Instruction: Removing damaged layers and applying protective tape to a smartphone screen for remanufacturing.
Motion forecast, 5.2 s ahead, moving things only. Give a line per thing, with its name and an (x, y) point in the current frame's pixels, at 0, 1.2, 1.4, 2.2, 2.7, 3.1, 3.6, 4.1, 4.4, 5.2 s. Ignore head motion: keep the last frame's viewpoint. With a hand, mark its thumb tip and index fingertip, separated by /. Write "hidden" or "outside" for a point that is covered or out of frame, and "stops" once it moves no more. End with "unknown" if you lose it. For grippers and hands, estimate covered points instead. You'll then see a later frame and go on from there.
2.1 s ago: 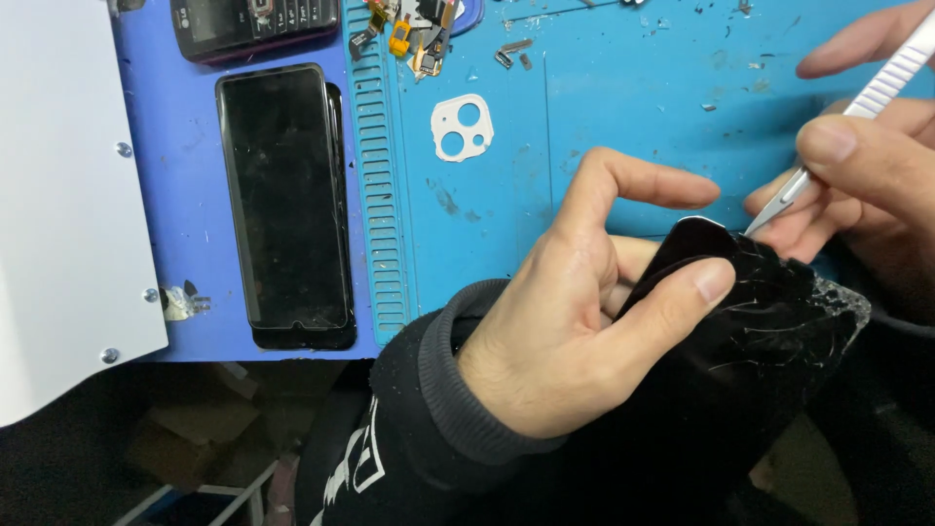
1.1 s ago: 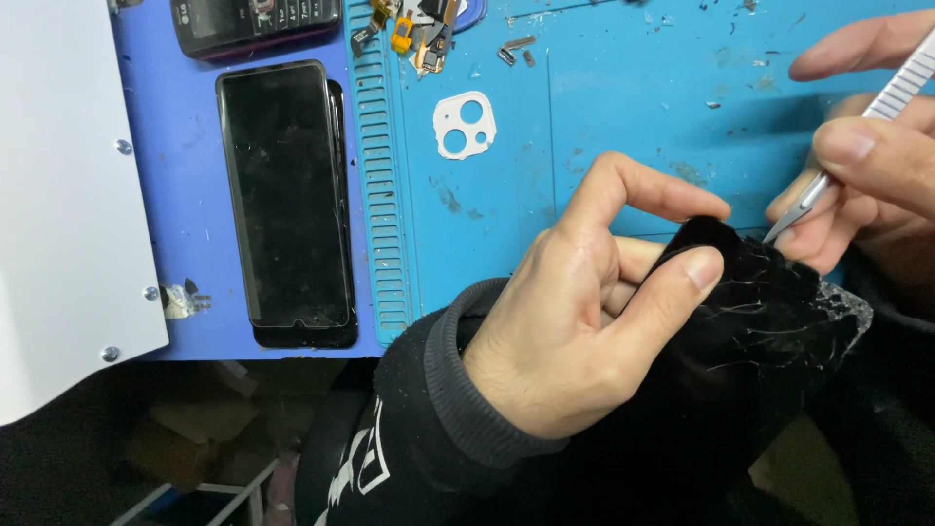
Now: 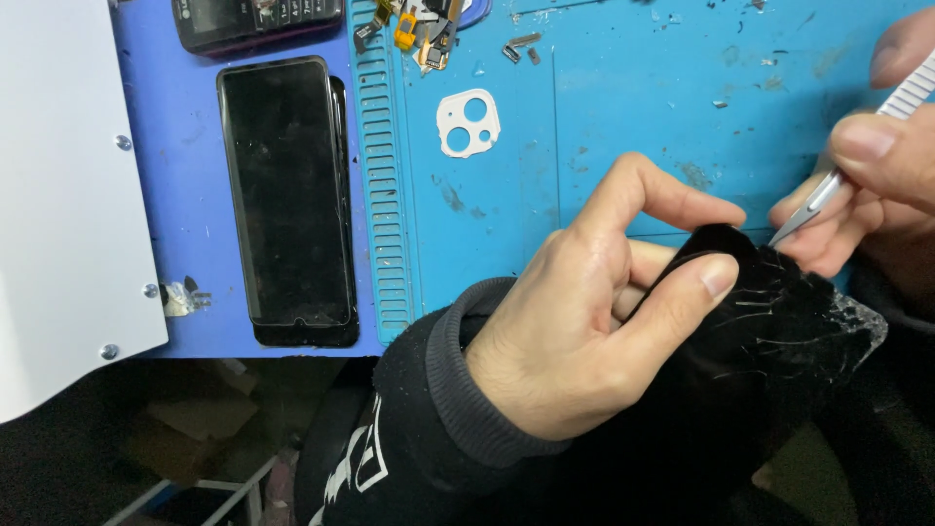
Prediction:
silver scalpel with ribbed handle: (877, 126) (861, 122) (865, 122) (865, 124) (861, 128) (855, 127) (855, 130) (879, 117) (873, 128) (854, 135)
left hand: (722, 276)/(716, 220) (716, 272)/(714, 222) (715, 276)/(711, 224) (724, 275)/(722, 228) (730, 277)/(718, 243) (734, 278)/(727, 230) (731, 276)/(726, 234) (717, 265)/(706, 228) (720, 267)/(711, 226) (727, 274)/(714, 231)
right hand: (892, 129)/(881, 88) (857, 133)/(860, 88) (878, 129)/(871, 89) (869, 136)/(865, 101) (855, 144)/(853, 109) (837, 144)/(840, 112) (838, 148)/(838, 112) (880, 106)/(841, 77) (879, 128)/(868, 94) (829, 155)/(842, 137)

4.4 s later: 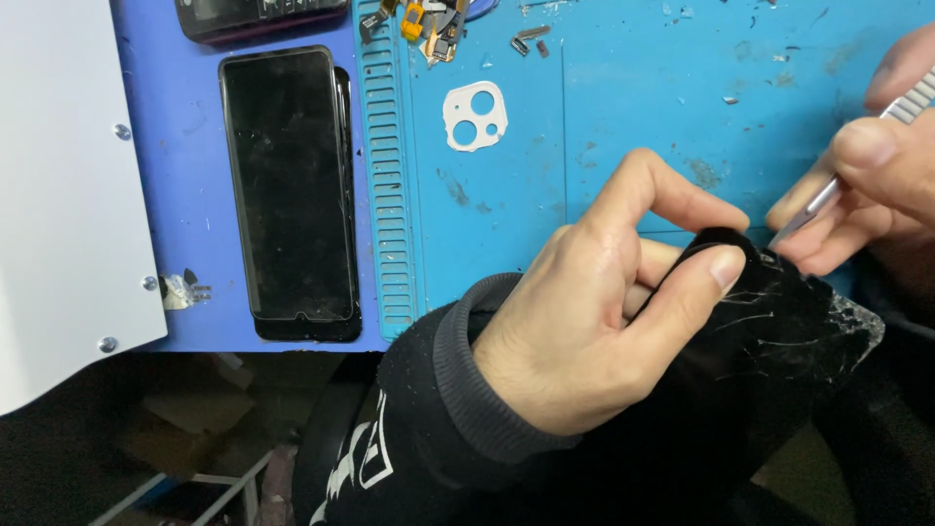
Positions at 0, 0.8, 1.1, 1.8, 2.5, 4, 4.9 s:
silver scalpel with ribbed handle: (879, 129) (861, 135) (854, 135) (851, 139) (871, 131) (863, 140) (803, 153)
left hand: (729, 268)/(719, 226) (735, 274)/(723, 231) (737, 272)/(726, 234) (742, 278)/(728, 243) (735, 265)/(720, 233) (740, 272)/(715, 246) (755, 289)/(732, 248)
right hand: (885, 129)/(874, 94) (835, 155)/(848, 138) (842, 158)/(846, 131) (829, 162)/(840, 138) (878, 130)/(874, 104) (848, 149)/(858, 131) (783, 176)/(753, 113)

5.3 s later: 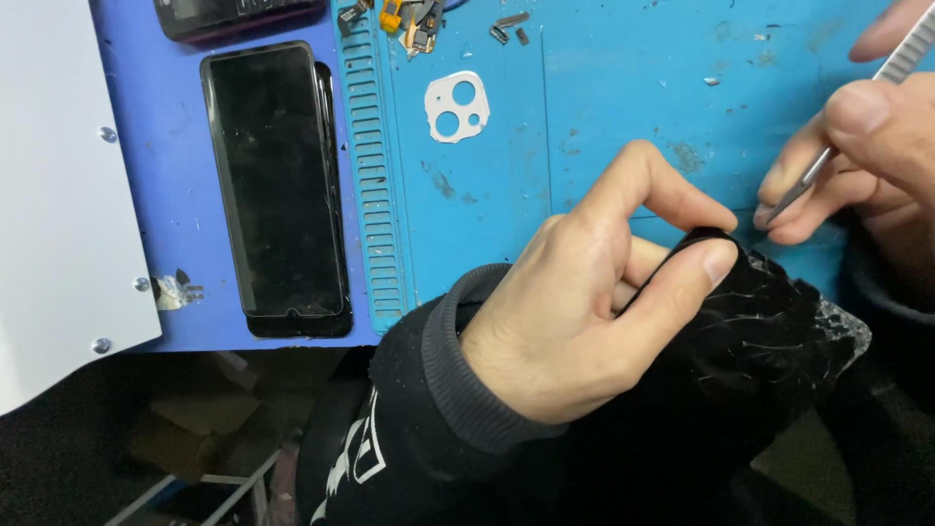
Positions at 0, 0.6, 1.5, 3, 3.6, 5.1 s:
cracked black smartphone screen: (714, 384) (712, 374) (707, 373) (693, 374) stops
silver scalpel with ribbed handle: (866, 99) (866, 115) (869, 115) (850, 112) (843, 122) (844, 124)
left hand: (720, 259)/(704, 230) (706, 250)/(685, 213) (706, 250)/(684, 212) (714, 253)/(669, 212) (709, 246)/(666, 216) (712, 245)/(666, 224)
right hand: (868, 97)/(868, 69) (855, 113)/(873, 49) (875, 102)/(871, 68) (852, 117)/(859, 70) (838, 124)/(855, 75) (825, 114)/(839, 113)

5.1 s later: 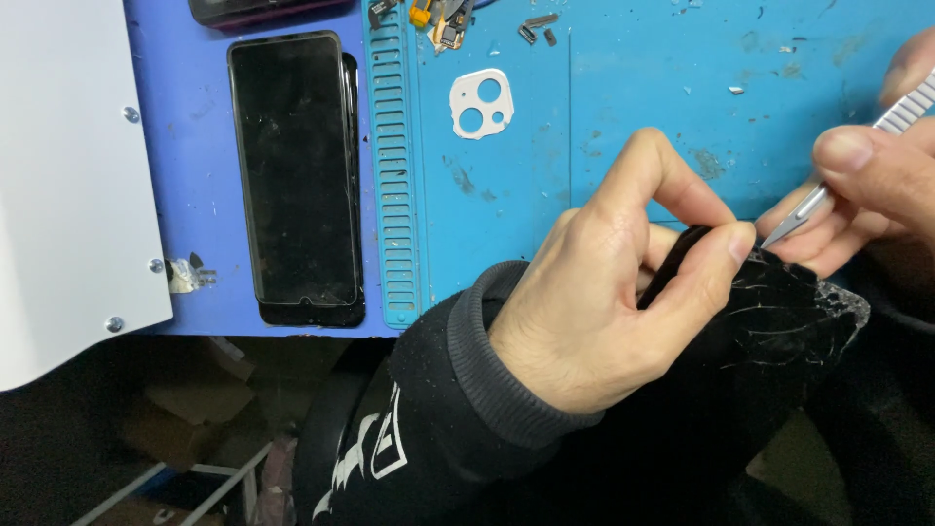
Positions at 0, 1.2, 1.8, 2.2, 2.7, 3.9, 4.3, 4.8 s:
right hand: (852, 127)/(865, 127) (843, 145)/(868, 120) (842, 142)/(867, 108) (863, 138)/(882, 120) (861, 129)/(869, 120) (869, 142)/(882, 124) (859, 152)/(877, 121) (874, 138)/(886, 107)

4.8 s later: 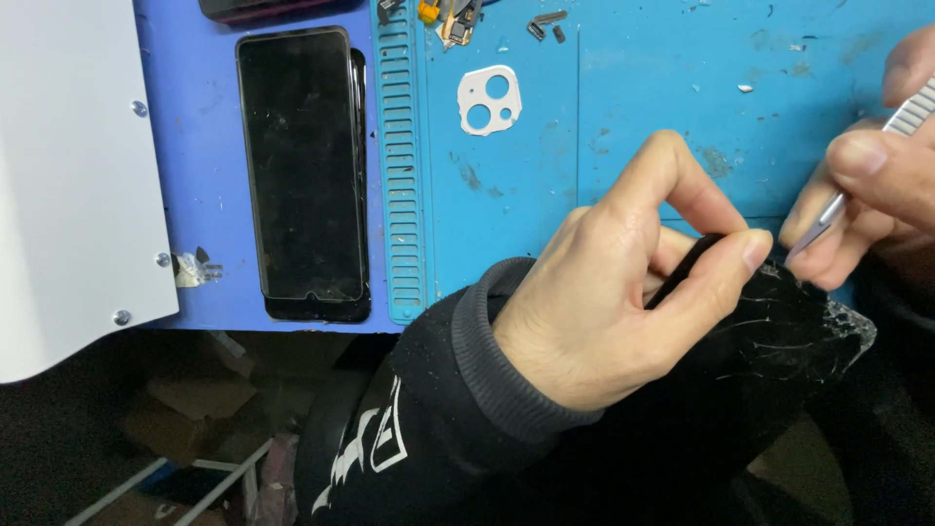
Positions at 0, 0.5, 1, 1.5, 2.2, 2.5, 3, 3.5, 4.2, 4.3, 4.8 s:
left hand: (760, 252)/(708, 229) (760, 252)/(706, 229) (769, 265)/(709, 224) (767, 271)/(708, 224) (760, 256)/(703, 226) (762, 259)/(701, 224) (762, 254)/(700, 223) (755, 258)/(699, 228) (753, 259)/(697, 225) (753, 260)/(699, 225) (759, 264)/(701, 228)
right hand: (878, 142)/(889, 111) (876, 155)/(885, 122) (878, 136)/(884, 117) (875, 143)/(880, 119) (851, 136)/(881, 108) (848, 143)/(877, 111) (863, 141)/(877, 116) (863, 128)/(880, 95) (857, 137)/(867, 124) (846, 149)/(863, 131) (845, 151)/(868, 112)

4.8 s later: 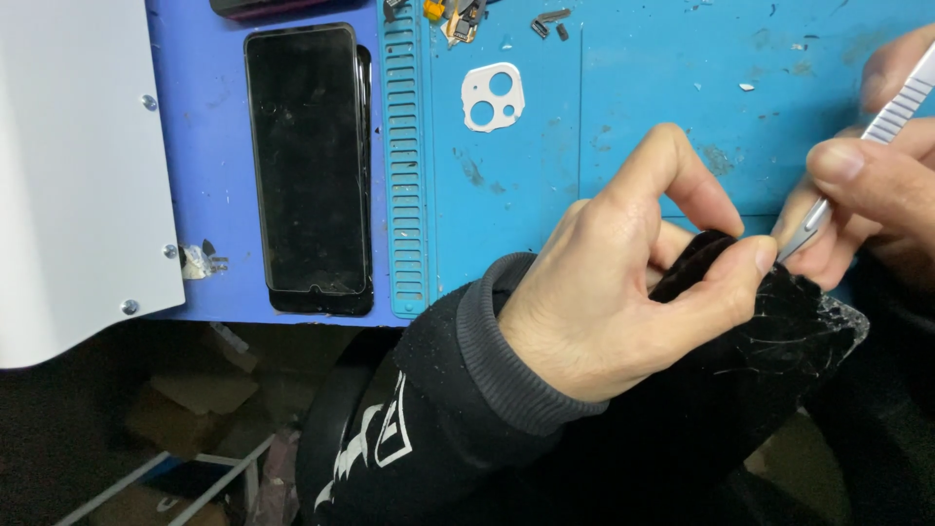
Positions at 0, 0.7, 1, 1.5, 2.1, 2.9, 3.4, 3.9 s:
silver scalpel with ribbed handle: (868, 143) (885, 135) (885, 143) (871, 147) (882, 146) stops
left hand: (766, 262)/(708, 227) (765, 259)/(708, 229) (767, 254)/(715, 230) (774, 262)/(719, 233) (771, 260)/(713, 230) (776, 277)/(713, 229) (769, 284)/(710, 232) (766, 280)/(707, 229)
right hand: (851, 154)/(874, 115) (882, 125)/(889, 86) (867, 122)/(864, 79) (840, 160)/(877, 107) (885, 143)/(886, 110) (875, 152)/(886, 114) (874, 145)/(897, 102) (881, 143)/(902, 99)

